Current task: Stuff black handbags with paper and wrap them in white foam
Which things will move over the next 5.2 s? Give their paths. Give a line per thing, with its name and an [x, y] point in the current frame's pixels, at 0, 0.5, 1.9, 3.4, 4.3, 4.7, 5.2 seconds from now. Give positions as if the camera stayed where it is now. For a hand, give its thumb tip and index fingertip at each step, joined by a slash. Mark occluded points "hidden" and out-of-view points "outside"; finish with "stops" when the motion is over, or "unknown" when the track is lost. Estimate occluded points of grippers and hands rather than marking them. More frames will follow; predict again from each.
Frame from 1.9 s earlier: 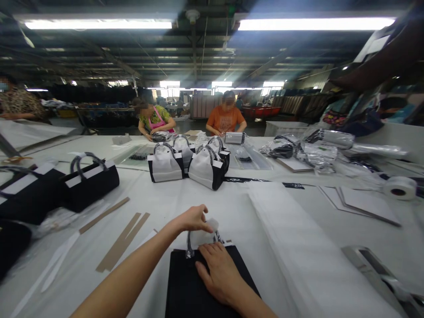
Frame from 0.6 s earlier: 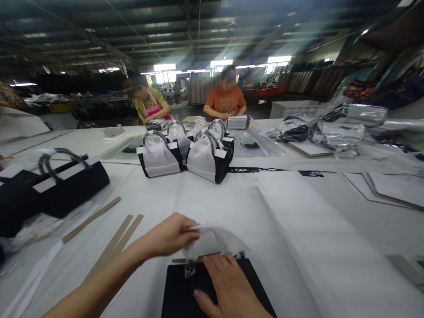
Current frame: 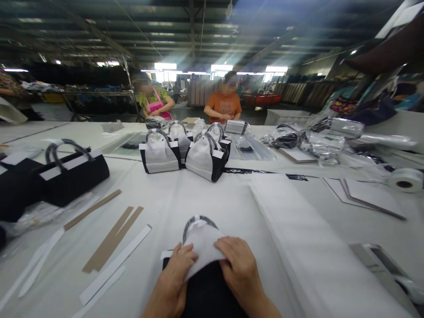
black handbag: [207, 287] [205, 307] outside outside outside outside outside
white foam sheet: [203, 247] [203, 255] outside [198, 287] [203, 293] outside outside
left hand: [183, 274]/[200, 265] [212, 306]/[212, 259] outside/[225, 310] outside/[225, 300] outside/[219, 310] outside outside
right hand: [227, 253]/[215, 245] [222, 266]/[216, 267] unknown

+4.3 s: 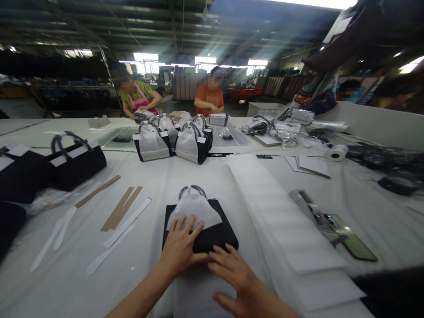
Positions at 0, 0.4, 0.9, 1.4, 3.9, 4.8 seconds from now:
white foam sheet: [194, 215] [200, 279] [193, 252] [197, 232] [187, 222] [195, 228]
left hand: [209, 255]/[204, 221] [211, 256]/[206, 224] [206, 248]/[206, 223] [193, 225]/[196, 222] unknown
right hand: [218, 283]/[207, 262] [221, 317]/outside [213, 260]/[212, 263] [199, 224]/[202, 224] [186, 208]/[186, 195] [213, 226]/[200, 218]

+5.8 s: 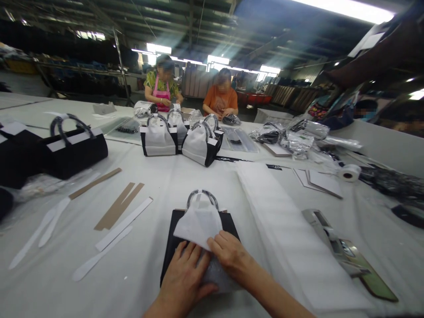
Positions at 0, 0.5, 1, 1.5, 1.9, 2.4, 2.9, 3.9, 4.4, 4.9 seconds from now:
black handbag: [201, 247] [204, 253] [204, 252] [206, 256] [205, 256] [209, 255] [209, 253] [206, 249] stops
white foam sheet: [200, 240] [203, 246] [205, 248] [206, 253] [206, 255] [210, 256] [210, 253] [206, 249] stops
left hand: [214, 286]/[213, 250] [209, 272]/[208, 255] [209, 266]/[206, 243] [215, 267]/[218, 251] [208, 275]/[209, 269] [207, 255]/[203, 263] [202, 250]/[201, 253] [192, 266]/[187, 254] [191, 245]/[195, 240] [218, 293]/[215, 245]
right hand: [212, 249]/[209, 250] [218, 257]/[209, 249] [216, 258]/[229, 238] [230, 292]/[230, 294] [226, 261]/[224, 261] [225, 230]/[229, 231] [228, 237]/[231, 231] [217, 244]/[220, 248] [216, 243]/[218, 245] [234, 228]/[230, 238]

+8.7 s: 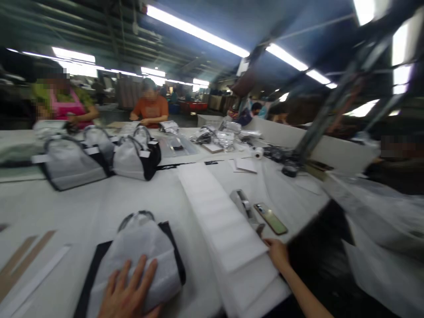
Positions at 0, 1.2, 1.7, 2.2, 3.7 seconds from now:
right hand: [262, 240]/[261, 245] [152, 255]/[153, 256] [153, 253]/[152, 247] [156, 244]/[157, 228] [121, 272]/[122, 271]

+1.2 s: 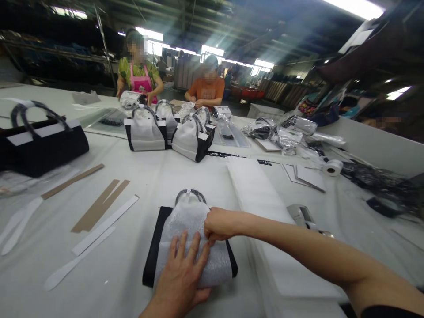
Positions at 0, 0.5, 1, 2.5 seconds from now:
left hand: [199, 283]/[210, 243] [199, 284]/[214, 244] [199, 283]/[212, 246] [173, 246]/[171, 249]
right hand: [211, 242]/[210, 243] [210, 240]/[208, 233] [211, 232]/[212, 216] [184, 245]/[185, 244]

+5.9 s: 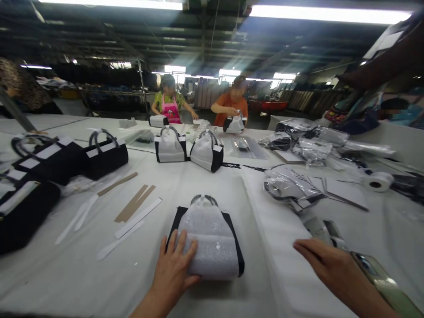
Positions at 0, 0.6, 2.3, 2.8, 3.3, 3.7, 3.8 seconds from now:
black handbag: [205, 241] [204, 238] [206, 238] [208, 213] [210, 192] [215, 164] [213, 165]
white foam sheet: [207, 241] [204, 237] [206, 237] [208, 212] [211, 192] [214, 164] [212, 165]
left hand: [191, 271]/[197, 240] [196, 272]/[194, 236] [184, 252]/[190, 235] unknown
right hand: [295, 250]/[295, 248] [190, 230]/[189, 233] [218, 211]/[222, 205] unknown

